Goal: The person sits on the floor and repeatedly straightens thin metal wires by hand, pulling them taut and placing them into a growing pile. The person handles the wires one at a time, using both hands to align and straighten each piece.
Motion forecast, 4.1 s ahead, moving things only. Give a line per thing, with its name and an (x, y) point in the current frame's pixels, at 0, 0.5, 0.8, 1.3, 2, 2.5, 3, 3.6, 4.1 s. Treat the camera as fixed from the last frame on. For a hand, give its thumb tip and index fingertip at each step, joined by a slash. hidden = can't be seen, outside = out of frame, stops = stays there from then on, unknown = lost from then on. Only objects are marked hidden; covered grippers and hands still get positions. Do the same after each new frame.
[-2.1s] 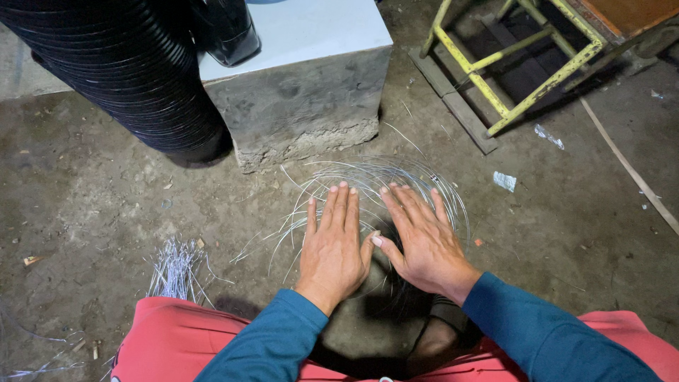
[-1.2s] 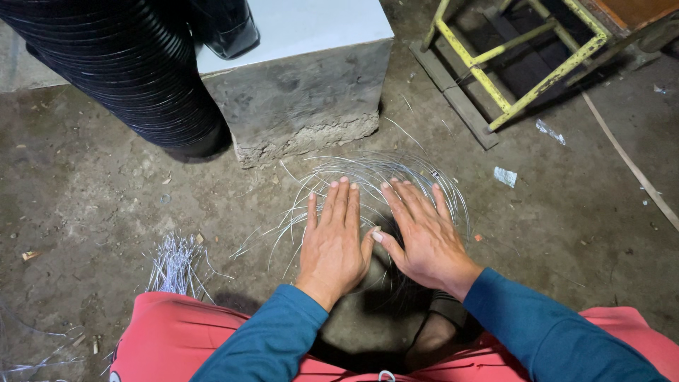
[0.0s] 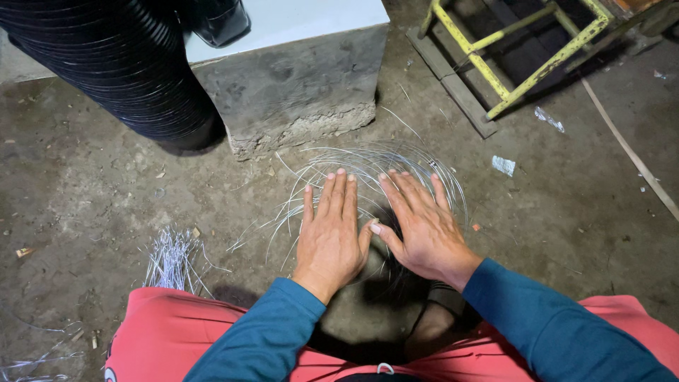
thin silver wire: hidden hidden hidden hidden (405, 237) (398, 197) (334, 259) (417, 316) (403, 298)
right hand: (375, 227)/(385, 175) (391, 213)/(402, 166) (411, 224)/(406, 204) (392, 253)/(390, 246) (401, 238)/(405, 233) (401, 192)/(396, 194) (463, 229)/(463, 213) (424, 241)/(419, 216) (425, 237)/(416, 217)

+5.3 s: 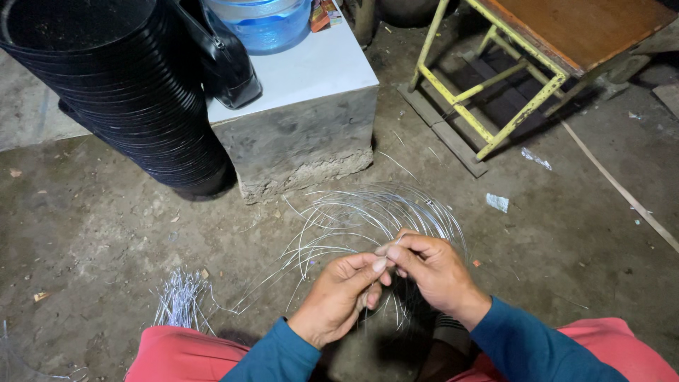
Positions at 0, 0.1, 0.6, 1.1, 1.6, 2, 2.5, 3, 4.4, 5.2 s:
thin silver wire: (386, 267) (388, 270) (389, 262) (388, 260) (388, 261) (385, 260) (353, 274) (354, 277) (352, 249) (356, 274)
left hand: (379, 265)/(388, 268) (380, 266)/(384, 271) (382, 264)/(389, 262) (383, 263)/(388, 256) (384, 261)/(387, 255) (380, 263)/(383, 258) (344, 238)/(356, 234) (335, 235)/(348, 235) (245, 214)/(255, 204) (387, 272)/(390, 266)
right hand: (393, 252)/(381, 255) (392, 256)/(379, 257) (396, 248)/(399, 233) (394, 249)/(394, 231) (396, 248)/(398, 230) (392, 249)/(392, 233) (355, 284)/(353, 269) (355, 277)/(351, 278) (419, 269)/(418, 274) (397, 277)/(393, 279)

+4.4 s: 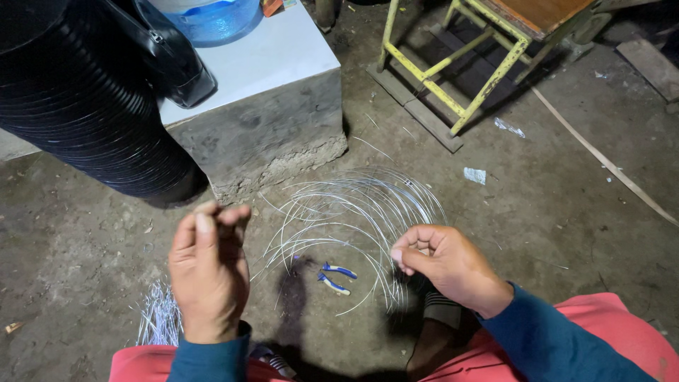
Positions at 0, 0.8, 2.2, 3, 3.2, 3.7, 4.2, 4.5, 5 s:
thin silver wire: (324, 243) (334, 267) (366, 266) (378, 287) (349, 218) (333, 228) (377, 291) (384, 275) (436, 242)
left hand: (202, 221)/(213, 209) (364, 261)/(367, 255) (370, 271)/(366, 277) (379, 295)/(379, 306) (379, 280)/(377, 290) (378, 282)/(377, 281) (379, 302)/(390, 304) (380, 285)/(384, 270) (353, 274)/(354, 271)
right hand: (396, 254)/(396, 259) (375, 264)/(372, 267) (396, 282)/(389, 269) (404, 313)/(390, 290) (395, 295)/(390, 277) (395, 282)/(389, 292) (399, 310)/(393, 296) (398, 288)/(403, 279) (524, 208)/(519, 212)

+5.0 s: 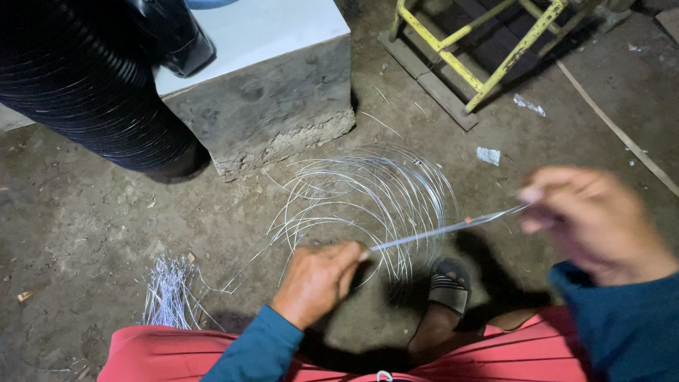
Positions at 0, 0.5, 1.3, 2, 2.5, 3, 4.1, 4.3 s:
thin silver wire: (446, 229) (482, 213) (377, 246) (122, 259) hidden hidden hidden hidden
thin silver wire: hidden hidden hidden hidden hidden hidden (374, 307) (423, 324)
left hand: (357, 261)/(358, 257) (315, 226)/(314, 210) (364, 264)/(366, 243) (122, 264)/(121, 260) (140, 309)/(110, 287) (206, 256)/(193, 218) (245, 213)/(245, 208) (258, 208)/(266, 196)
right hand: (543, 196)/(537, 200) (516, 204)/(516, 213) (396, 242)/(395, 237) (370, 306)/(356, 289) (388, 228)/(386, 221) (394, 263)/(400, 262) (532, 230)/(538, 225) (528, 209)/(526, 194)

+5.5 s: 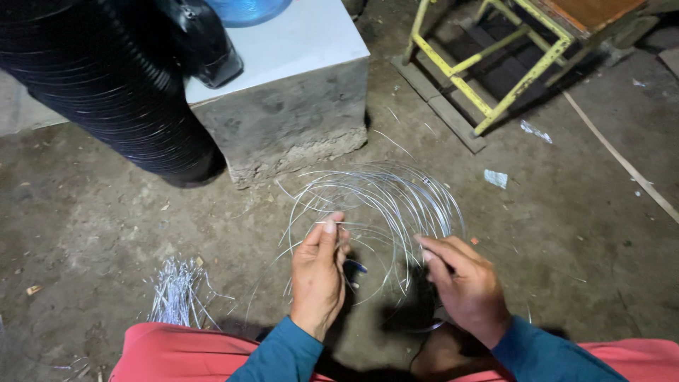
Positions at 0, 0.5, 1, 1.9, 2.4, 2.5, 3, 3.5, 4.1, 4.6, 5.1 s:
thin silver wire: (408, 318) (375, 264) (396, 256) (364, 270) (350, 262) (348, 262) (348, 259) (354, 236) (372, 273) (361, 267) (369, 260)
left hand: (329, 227)/(341, 218) (364, 244)/(373, 234) (391, 260)/(394, 246) (357, 236)/(372, 230) (269, 219)/(285, 216) (247, 220)/(265, 217) (208, 217)/(227, 220) (244, 210)/(255, 194) (404, 275)/(400, 263) (395, 272)/(398, 267) (399, 278)/(399, 274)
right hand: (429, 259)/(419, 242) (390, 287)/(386, 266) (402, 254)/(404, 240) (365, 279)/(363, 274) (403, 281)/(405, 275) (413, 279)/(418, 273) (441, 282)/(444, 274) (435, 270)/(437, 275) (417, 274)/(416, 278) (417, 278)/(406, 280) (412, 278)/(410, 285)

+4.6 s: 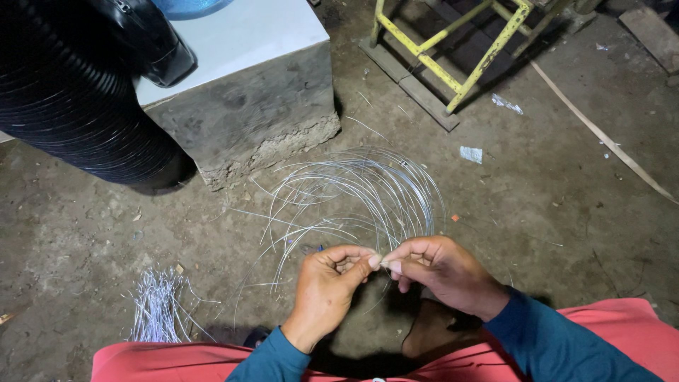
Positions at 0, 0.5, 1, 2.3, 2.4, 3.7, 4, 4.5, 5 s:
thin silver wire: (339, 260) (346, 253) (376, 274) (338, 189) (334, 186) (399, 273) (441, 236) (476, 209) (379, 263)
left hand: (373, 262)/(377, 256) (377, 268)/(378, 264) (379, 275)/(384, 284) (377, 280)/(375, 284) (377, 286)/(378, 282) (389, 281)/(394, 272) (364, 271)/(370, 262) (349, 276)/(349, 241) (378, 267)/(382, 254)
right hand: (396, 267)/(386, 269) (392, 267)/(390, 274) (405, 310)/(393, 280) (400, 284)/(397, 282) (401, 281)/(398, 287) (418, 268)/(429, 280) (529, 202)/(525, 209) (541, 180)/(540, 193) (390, 264)/(395, 270)

